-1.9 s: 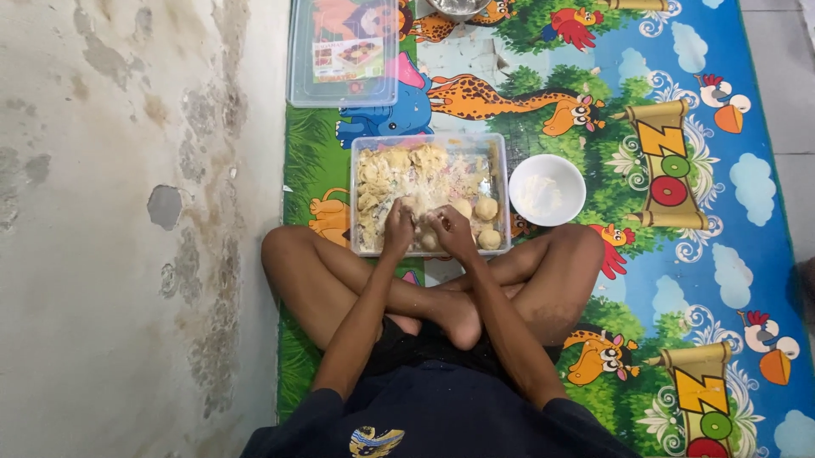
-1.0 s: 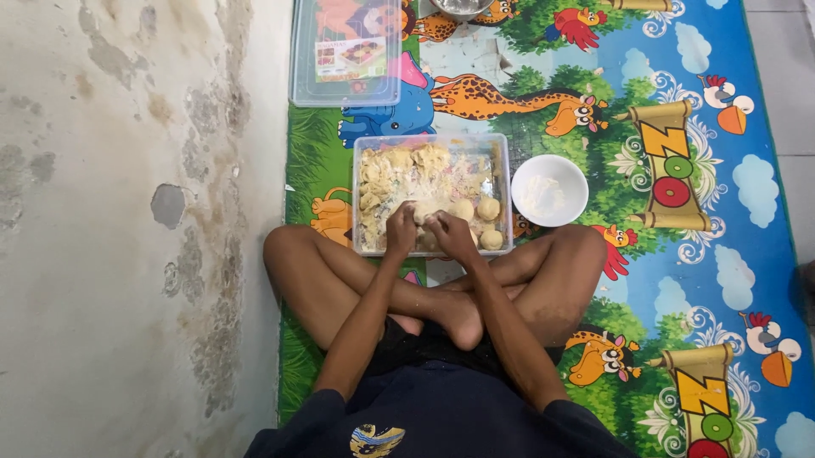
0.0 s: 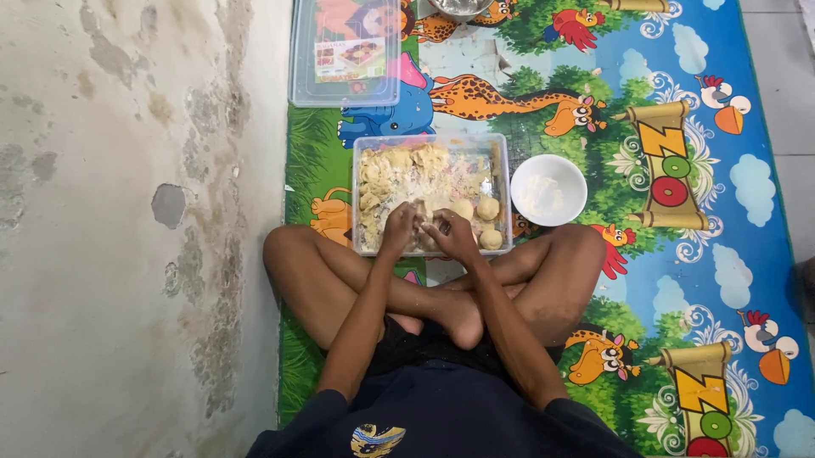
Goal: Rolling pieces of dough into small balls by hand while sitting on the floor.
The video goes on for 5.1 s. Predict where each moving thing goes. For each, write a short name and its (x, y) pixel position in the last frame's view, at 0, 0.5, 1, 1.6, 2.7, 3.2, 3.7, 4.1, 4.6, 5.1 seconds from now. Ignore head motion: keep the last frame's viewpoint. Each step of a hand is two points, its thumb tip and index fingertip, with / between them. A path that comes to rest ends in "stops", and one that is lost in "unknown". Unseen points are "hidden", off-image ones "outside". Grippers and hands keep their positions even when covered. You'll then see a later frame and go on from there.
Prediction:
pale dough piece: (424, 224) (443, 218) (426, 219) (449, 216) (432, 215) (423, 210) (426, 218) (431, 209) (428, 215) (437, 214)
left hand: (413, 208)/(415, 205) (435, 229)/(427, 232) (415, 211)/(424, 221) (432, 215)/(435, 217) (419, 209)/(425, 212) (437, 215)/(425, 203) (419, 207)/(426, 217) (431, 215)/(424, 198) (423, 215)/(425, 208) (428, 213)/(430, 209)
right hand: (422, 227)/(434, 220) (442, 212)/(444, 225) (420, 234)/(427, 199) (442, 204)/(445, 218) (436, 209)/(447, 233) (443, 208)/(440, 236) (429, 218)/(453, 243) (441, 206)/(455, 239) (434, 214)/(454, 240) (441, 212)/(444, 238)

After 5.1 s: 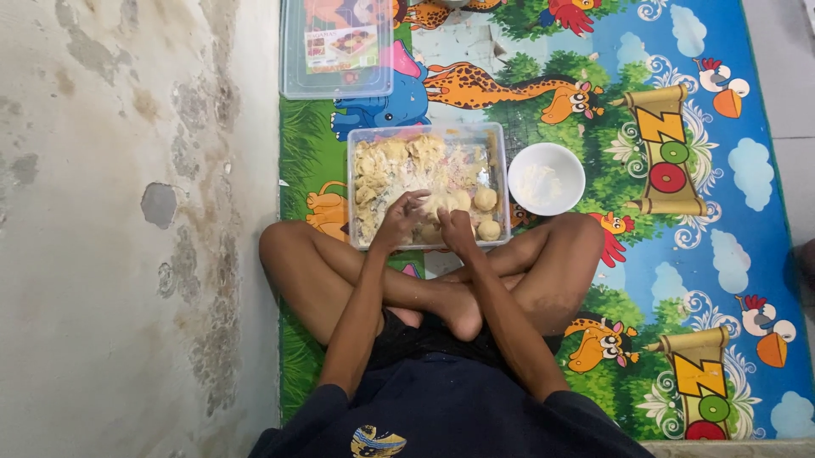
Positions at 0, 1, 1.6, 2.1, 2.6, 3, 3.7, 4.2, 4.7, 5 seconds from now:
pale dough piece: (436, 207) (421, 217) (410, 219) (441, 204) (500, 190) (563, 176) (557, 193) (480, 207) (430, 198) (429, 197)
left hand: (426, 207)/(428, 203) (416, 200)/(426, 205) (400, 196)/(404, 208) (424, 209)/(434, 197) (430, 217)/(438, 219) (400, 207)/(405, 197) (405, 209)/(410, 199) (445, 218)/(425, 181) (427, 205)/(422, 184) (424, 201)/(417, 192)
right hand: (439, 206)/(443, 232) (414, 228)/(434, 239) (419, 230)/(426, 222) (450, 193)/(445, 194) (487, 180)/(497, 184) (553, 182)/(565, 171) (555, 191)/(555, 187) (490, 218)/(492, 194) (470, 198)/(439, 187) (457, 199)/(439, 187)

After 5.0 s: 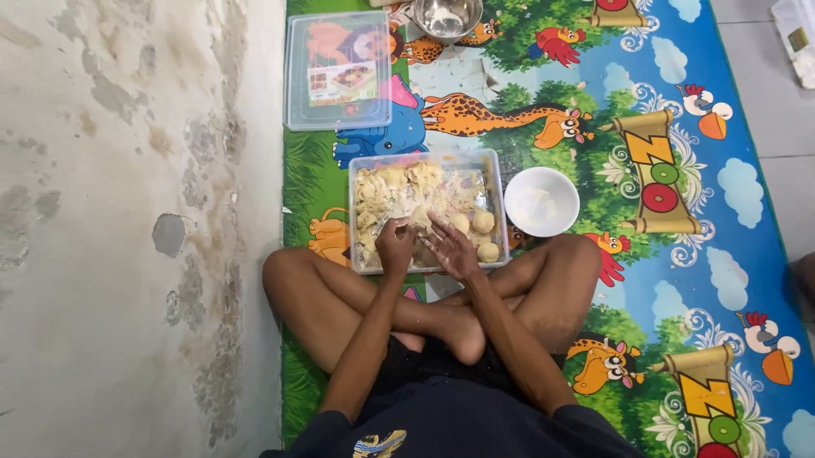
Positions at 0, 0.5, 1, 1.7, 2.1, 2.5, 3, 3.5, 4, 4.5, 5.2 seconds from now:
pale dough piece: (420, 223) (429, 224) (436, 230) (440, 238) (448, 235) (409, 244) (418, 225) (448, 212) (461, 183) (443, 206) (416, 212)
left hand: (416, 227)/(408, 218) (423, 234)/(418, 218) (439, 237)/(444, 235) (441, 247)/(438, 227) (389, 243)/(397, 224) (402, 240)/(391, 230) (398, 221)/(382, 207) (432, 206)/(438, 198) (418, 203)/(421, 186) (417, 192)/(434, 208) (422, 206)/(409, 212)
right hand: (447, 223)/(430, 212) (446, 229)/(444, 211) (447, 217)/(437, 217) (448, 222)/(440, 222) (457, 218)/(451, 220) (425, 203)/(419, 207) (409, 220)/(422, 215) (440, 232)/(445, 206) (456, 200)/(464, 169) (445, 212)/(450, 198) (431, 229)/(440, 181)

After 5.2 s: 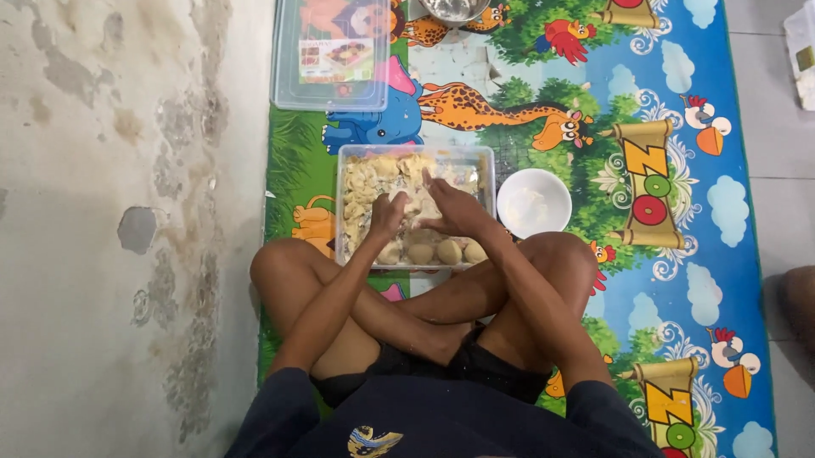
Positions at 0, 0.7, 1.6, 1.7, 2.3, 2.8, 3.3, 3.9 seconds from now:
pale dough piece: (401, 202) (417, 208) (414, 215) (416, 207) (413, 207) (406, 217) (401, 207) (403, 211)
left hand: (408, 197)/(394, 201) (421, 210)/(413, 207) (422, 215)/(422, 215) (420, 213)/(419, 208) (401, 191)/(425, 229) (408, 206)/(405, 223) (389, 190)/(413, 213) (399, 201)/(393, 204)
right hand: (415, 227)/(429, 175) (429, 219)/(441, 217) (409, 238)/(421, 202) (407, 235)/(418, 192) (411, 212)/(417, 203) (401, 224)/(415, 210) (407, 211)/(416, 213) (404, 219)/(406, 190)

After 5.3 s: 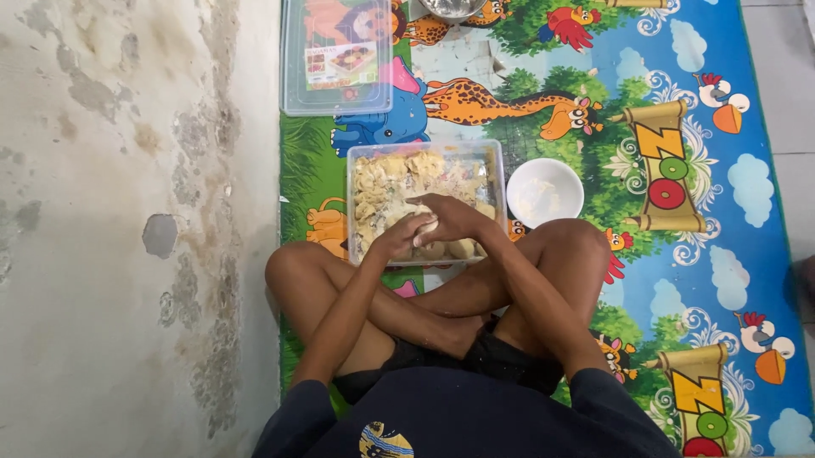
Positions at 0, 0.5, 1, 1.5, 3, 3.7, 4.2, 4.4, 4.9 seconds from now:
pale dough piece: (424, 221) (421, 211) (428, 209) (426, 208) (429, 215) (434, 202) (425, 211) stops
left hand: (430, 232)/(429, 225) (422, 196)/(433, 214) (421, 200)/(421, 221) (425, 199)/(428, 215) (418, 201)/(416, 214) (429, 207)/(416, 203) (413, 196)/(422, 207) (410, 191)/(427, 210) (442, 215)/(426, 197)
right hand: (418, 245)/(415, 199) (422, 228)/(421, 208) (421, 226)/(435, 198) (427, 219)/(431, 202) (420, 233)/(439, 207) (427, 204)/(433, 203) (419, 206)/(436, 221) (415, 209)/(428, 213) (434, 190)/(440, 216)

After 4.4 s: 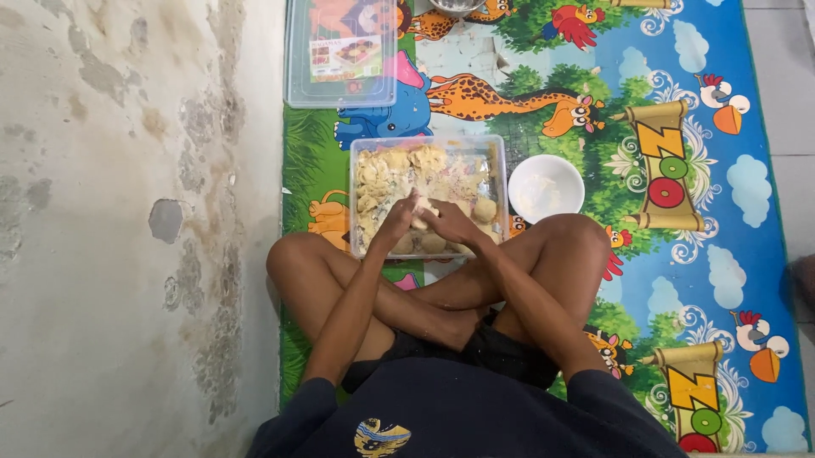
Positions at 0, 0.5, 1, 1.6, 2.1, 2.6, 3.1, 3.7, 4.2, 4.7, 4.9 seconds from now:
pale dough piece: (424, 211) (429, 209) (418, 209) (423, 214) (426, 213) (412, 215) (448, 199) (421, 213) (424, 203) (452, 211) (461, 216)
left hand: (412, 190)/(428, 210) (443, 214)/(427, 196) (427, 206)/(420, 219) (421, 198)/(428, 211) (425, 206)/(419, 209) (387, 191)/(423, 200) (430, 204)/(441, 203) (410, 195)/(419, 208) (410, 186)/(421, 202) (439, 200)/(454, 194) (462, 221)/(450, 198)
right hand: (417, 208)/(429, 211) (435, 189)/(441, 215) (428, 195)/(427, 207) (422, 198)/(440, 170) (430, 194)/(429, 174) (408, 212)/(418, 208) (436, 186)/(443, 199) (418, 206)/(427, 173) (422, 207)/(419, 188) (463, 182)/(455, 195) (488, 176)/(481, 203)

